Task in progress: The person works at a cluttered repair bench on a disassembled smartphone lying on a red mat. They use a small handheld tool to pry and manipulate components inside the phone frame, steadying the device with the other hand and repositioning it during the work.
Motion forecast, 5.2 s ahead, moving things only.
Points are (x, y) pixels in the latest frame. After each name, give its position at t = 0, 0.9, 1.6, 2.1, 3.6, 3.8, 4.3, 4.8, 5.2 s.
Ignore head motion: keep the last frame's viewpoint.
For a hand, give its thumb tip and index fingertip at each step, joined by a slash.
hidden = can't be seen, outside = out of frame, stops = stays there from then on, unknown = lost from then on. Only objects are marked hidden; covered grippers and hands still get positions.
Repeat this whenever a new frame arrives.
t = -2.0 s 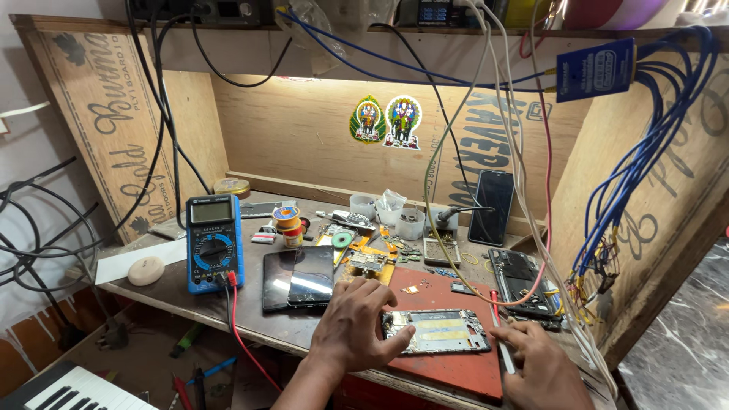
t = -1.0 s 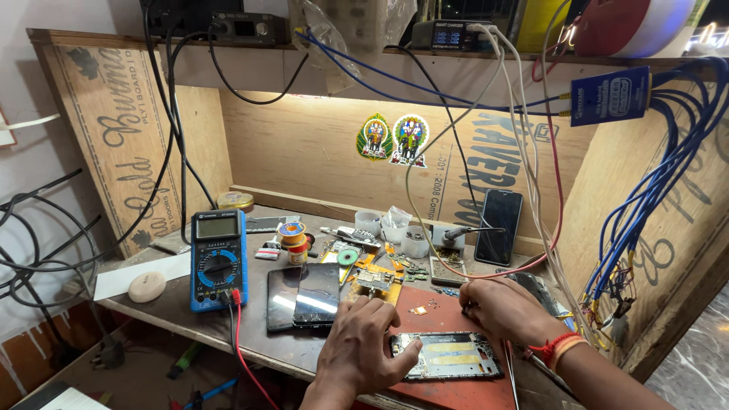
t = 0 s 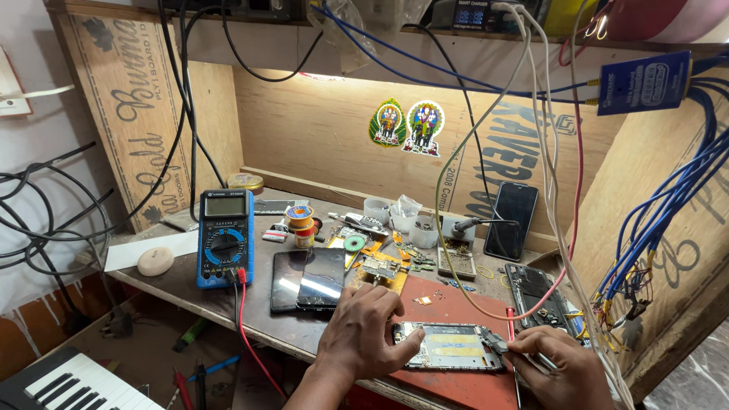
silver precision screwdriver with pink cap: (544, 361) (537, 362) hidden hidden hidden hidden (546, 352) (559, 379) (553, 374)
right hand: (508, 357)/(515, 343) (511, 365)/(506, 339) (503, 369)/(490, 337) (505, 359)/(499, 318) (532, 364)/(508, 321) (534, 365)/(507, 318) (548, 341)/(540, 313) (623, 352)/(627, 343) (557, 373)/(560, 357)

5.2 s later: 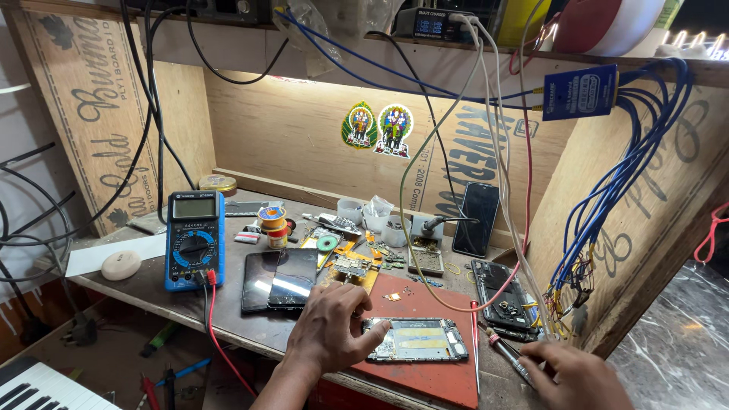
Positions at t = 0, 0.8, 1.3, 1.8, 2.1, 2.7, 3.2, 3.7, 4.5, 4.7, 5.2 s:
silver precision screwdriver with pink cap: (516, 363) (495, 340) (441, 291) (425, 285) (436, 294) (490, 342) (479, 321) (477, 314) (486, 325) (484, 326) (465, 313)
right hand: (521, 362)/(523, 347) (501, 348)/(486, 329) (433, 294)/(435, 287) (424, 291)/(424, 287) (434, 298)/(440, 298) (476, 345)/(479, 333) (467, 322)/(468, 316) (466, 314)/(468, 312) (480, 326)/(475, 323) (481, 330)/(473, 324) (456, 312)/(453, 306)

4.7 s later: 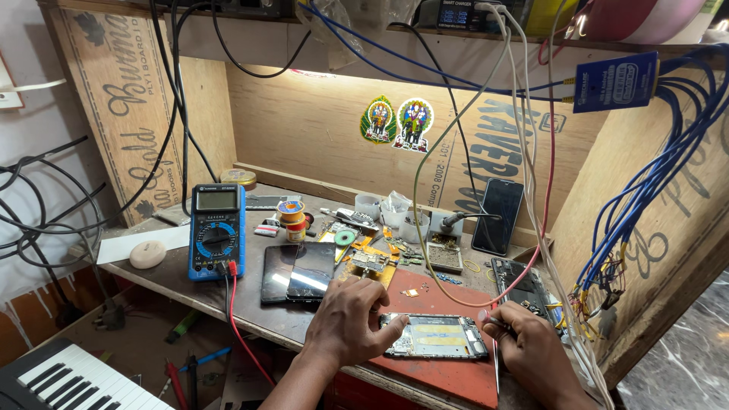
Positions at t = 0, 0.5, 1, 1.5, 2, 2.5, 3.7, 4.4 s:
silver precision screwdriver with pink cap: (503, 326) (485, 312) (452, 290) (437, 286) (483, 297) (505, 326) (514, 327) (513, 327)
right hand: (500, 330)/(492, 323) (474, 310)/(472, 304) (442, 289)/(452, 295) (424, 294)/(432, 288) (468, 296)/(471, 304) (485, 329)/(489, 335) (490, 331)/(497, 334) (489, 330)/(495, 332)

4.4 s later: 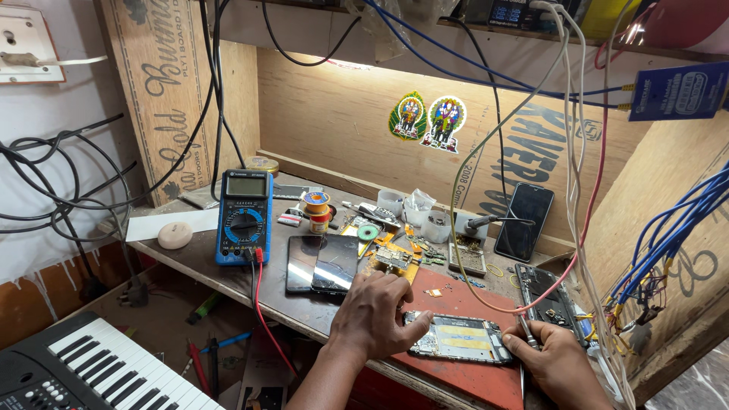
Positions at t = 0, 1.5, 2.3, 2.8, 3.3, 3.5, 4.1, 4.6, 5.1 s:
silver precision screwdriver with pink cap: (530, 335) (577, 366) (547, 309) (533, 315) (532, 312) (531, 312) (525, 318) stops
right hand: (505, 336)/(510, 339) (575, 344)/(570, 332) (549, 322)/(573, 284) (526, 323)/(557, 290) (528, 321)/(556, 286) (530, 323)/(556, 287) (524, 323)/(549, 287) (523, 323)/(535, 289) (519, 322)/(540, 286)

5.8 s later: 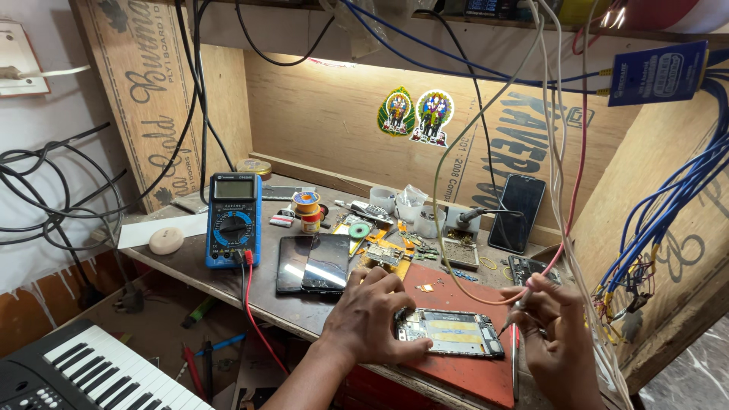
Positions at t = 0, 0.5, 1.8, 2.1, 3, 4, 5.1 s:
silver precision screwdriver with pink cap: (517, 307) (519, 307) (522, 307) (523, 306) (576, 302) (468, 287) (445, 277)
left hand: (427, 346)/(405, 313) (427, 348)/(407, 315) (427, 349)/(406, 315) (426, 348)/(407, 316) (421, 317)/(398, 305) stops
right hand: (519, 315)/(535, 280) (517, 316)/(538, 279) (518, 315)/(544, 280) (520, 311)/(545, 278) (573, 310)/(587, 292) (463, 291)/(464, 286) (439, 277)/(446, 277)

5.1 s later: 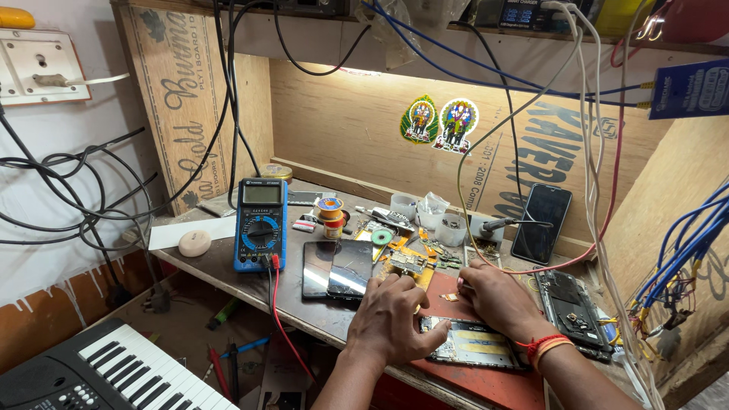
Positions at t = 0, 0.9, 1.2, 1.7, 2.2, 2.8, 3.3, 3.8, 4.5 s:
silver precision screwdriver with pink cap: (466, 286) (546, 331) (541, 337) stops
right hand: (459, 286)/(467, 286) (540, 329)/(536, 326) (534, 339)/(532, 334) (523, 332)/(528, 332) (525, 330)/(531, 334) (526, 331)/(532, 333) (525, 334)/(532, 334) (528, 330)/(533, 336) (525, 336)/(530, 335)

